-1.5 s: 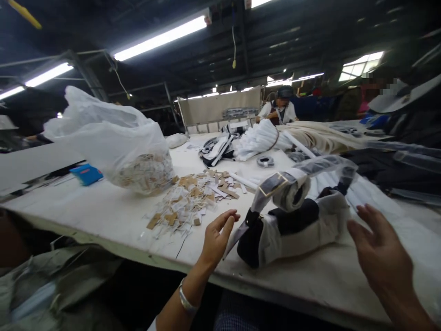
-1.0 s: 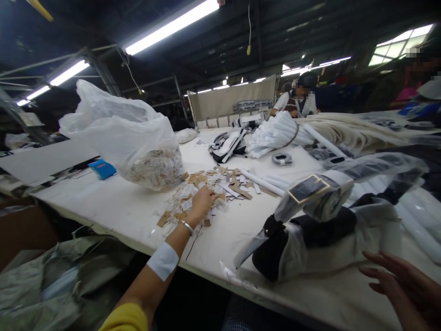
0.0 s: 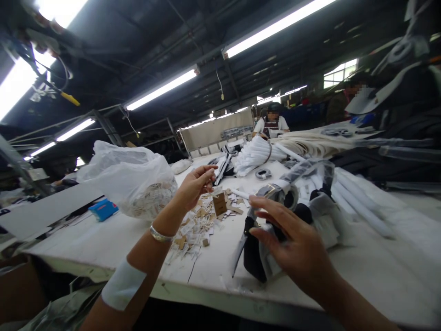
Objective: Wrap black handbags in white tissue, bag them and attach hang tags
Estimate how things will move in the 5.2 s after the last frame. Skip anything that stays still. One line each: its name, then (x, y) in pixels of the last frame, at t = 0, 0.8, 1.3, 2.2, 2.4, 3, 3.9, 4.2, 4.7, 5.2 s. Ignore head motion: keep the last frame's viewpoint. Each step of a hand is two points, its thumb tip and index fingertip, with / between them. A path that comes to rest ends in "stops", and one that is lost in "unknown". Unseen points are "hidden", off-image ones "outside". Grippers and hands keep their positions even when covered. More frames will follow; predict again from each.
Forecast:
brown hang tag with string: (220, 203) (281, 249) (289, 256) (280, 260) (305, 276) (289, 253) (273, 232) (264, 226) (267, 223) (253, 209)
left hand: (217, 170)/(218, 168) (269, 212)/(270, 203) (265, 211)/(265, 203) (279, 226)/(282, 216) (269, 225)/(271, 216) (258, 212)/(268, 203) (238, 208)/(239, 194) (242, 208)/(241, 194) (241, 209)/(242, 196) (241, 212)/(241, 195)
right hand: (255, 229)/(252, 202) (277, 261)/(260, 240) (293, 251)/(270, 241) (281, 272)/(267, 247) (301, 258)/(285, 256) (258, 220)/(259, 207) (281, 237)/(275, 231) (268, 223)/(260, 219) (278, 232)/(274, 224) (250, 212)/(250, 194)

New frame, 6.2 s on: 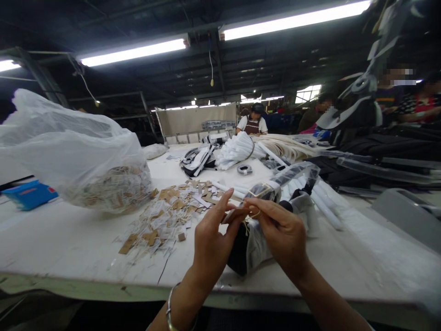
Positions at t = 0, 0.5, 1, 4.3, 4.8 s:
tissue-wrapped black handbag with coiled strap: (260, 239) (260, 239) (275, 220) hidden hidden
brown hang tag with string: (233, 214) (227, 231) (261, 252) hidden hidden
left hand: (242, 217)/(233, 191) (224, 234)/(217, 229) (267, 273)/(277, 269) unknown
right hand: (254, 210)/(246, 200) (251, 219)/(237, 209) (249, 215)/(231, 211) (375, 155)/(366, 154) (364, 143)/(366, 146)

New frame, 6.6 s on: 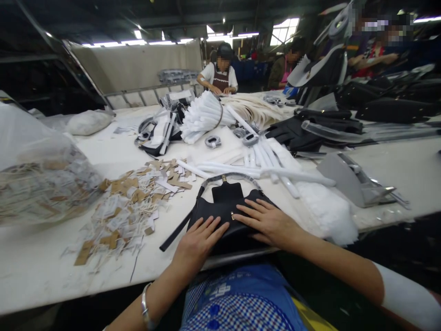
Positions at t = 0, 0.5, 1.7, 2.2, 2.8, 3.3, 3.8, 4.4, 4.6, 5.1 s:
black handbag with gold clasp: (231, 219) (232, 214) (234, 215) (235, 216) (235, 216) (230, 209) (230, 211) stops
white tissue sheet: hidden hidden (225, 154) (220, 151) (214, 137) (223, 210) (224, 213) (228, 208) (229, 210) (230, 211)
left hand: (214, 238)/(228, 224) (218, 236)/(236, 221) (228, 238)/(240, 231) unknown
right hand: (252, 233)/(234, 216) (255, 229)/(236, 217) (231, 157)/(227, 154) (223, 148)/(224, 145) (229, 135)/(233, 135) (250, 236)/(234, 229) (250, 238)/(230, 230) (251, 249)/(231, 231) (250, 247)/(231, 227) (243, 229)/(231, 217)

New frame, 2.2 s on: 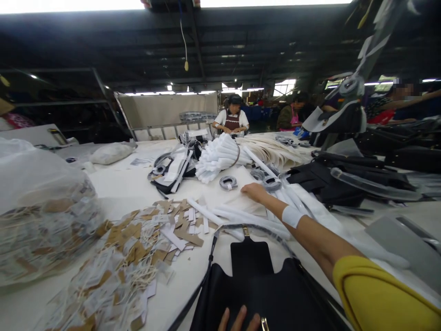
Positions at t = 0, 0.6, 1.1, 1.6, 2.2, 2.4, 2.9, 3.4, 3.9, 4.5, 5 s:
black handbag with gold clasp: (266, 314) (268, 315) (258, 297) (258, 300) stops
white tissue sheet: (238, 196) (236, 186) (254, 311) (256, 320) (265, 315) (262, 312) (263, 311) (262, 313) (262, 312) (262, 314) (259, 304)
right hand: (241, 193)/(242, 190) (255, 187)/(258, 186) outside outside outside outside outside/(265, 324) outside outside/(267, 328) outside/(269, 315) (296, 327)/(271, 312)

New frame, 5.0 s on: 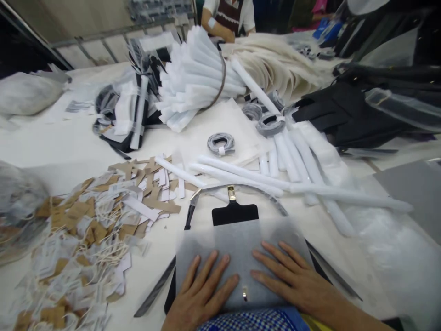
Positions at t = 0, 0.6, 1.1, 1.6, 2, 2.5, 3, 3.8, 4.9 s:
black handbag with gold clasp: (241, 262) (240, 257) (241, 260) (241, 262) (248, 276) (248, 267) (244, 279) (243, 282) (242, 276)
white tissue sheet: (241, 265) (241, 264) (242, 270) (246, 270) (255, 288) (255, 285) (250, 299) (248, 303) (248, 303)
left hand: (229, 310)/(236, 276) (225, 262)/(223, 243) (224, 249)/(221, 236) (233, 266)/(238, 255) (248, 329)/(250, 274) (249, 322)/(251, 278) (248, 325)/(247, 280) outside outside/(252, 323)
right hand: (276, 281)/(253, 275) (264, 258)/(256, 241) (259, 238)/(249, 227) (261, 239)/(243, 227) (258, 238)/(246, 227) (230, 210)/(233, 207) (269, 291)/(240, 292) (264, 291)/(237, 285) (249, 301)/(238, 282)

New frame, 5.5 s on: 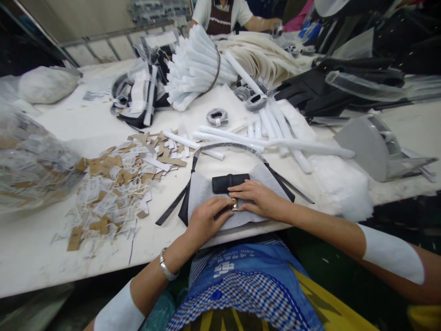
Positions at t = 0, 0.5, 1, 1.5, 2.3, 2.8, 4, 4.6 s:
left hand: (231, 212)/(235, 205) (233, 209)/(235, 203) (230, 205)/(231, 200) (227, 202)/(229, 198) (230, 206)/(229, 201) (230, 207)/(232, 207) (238, 207)/(236, 205) (233, 197)/(232, 200)
right hand: (238, 207)/(227, 198) (238, 204)/(228, 196) (239, 202)/(233, 201) (238, 201)/(233, 201) (236, 200)/(230, 200) (237, 200)/(232, 201) (238, 203)/(233, 203) (235, 209)/(239, 196)

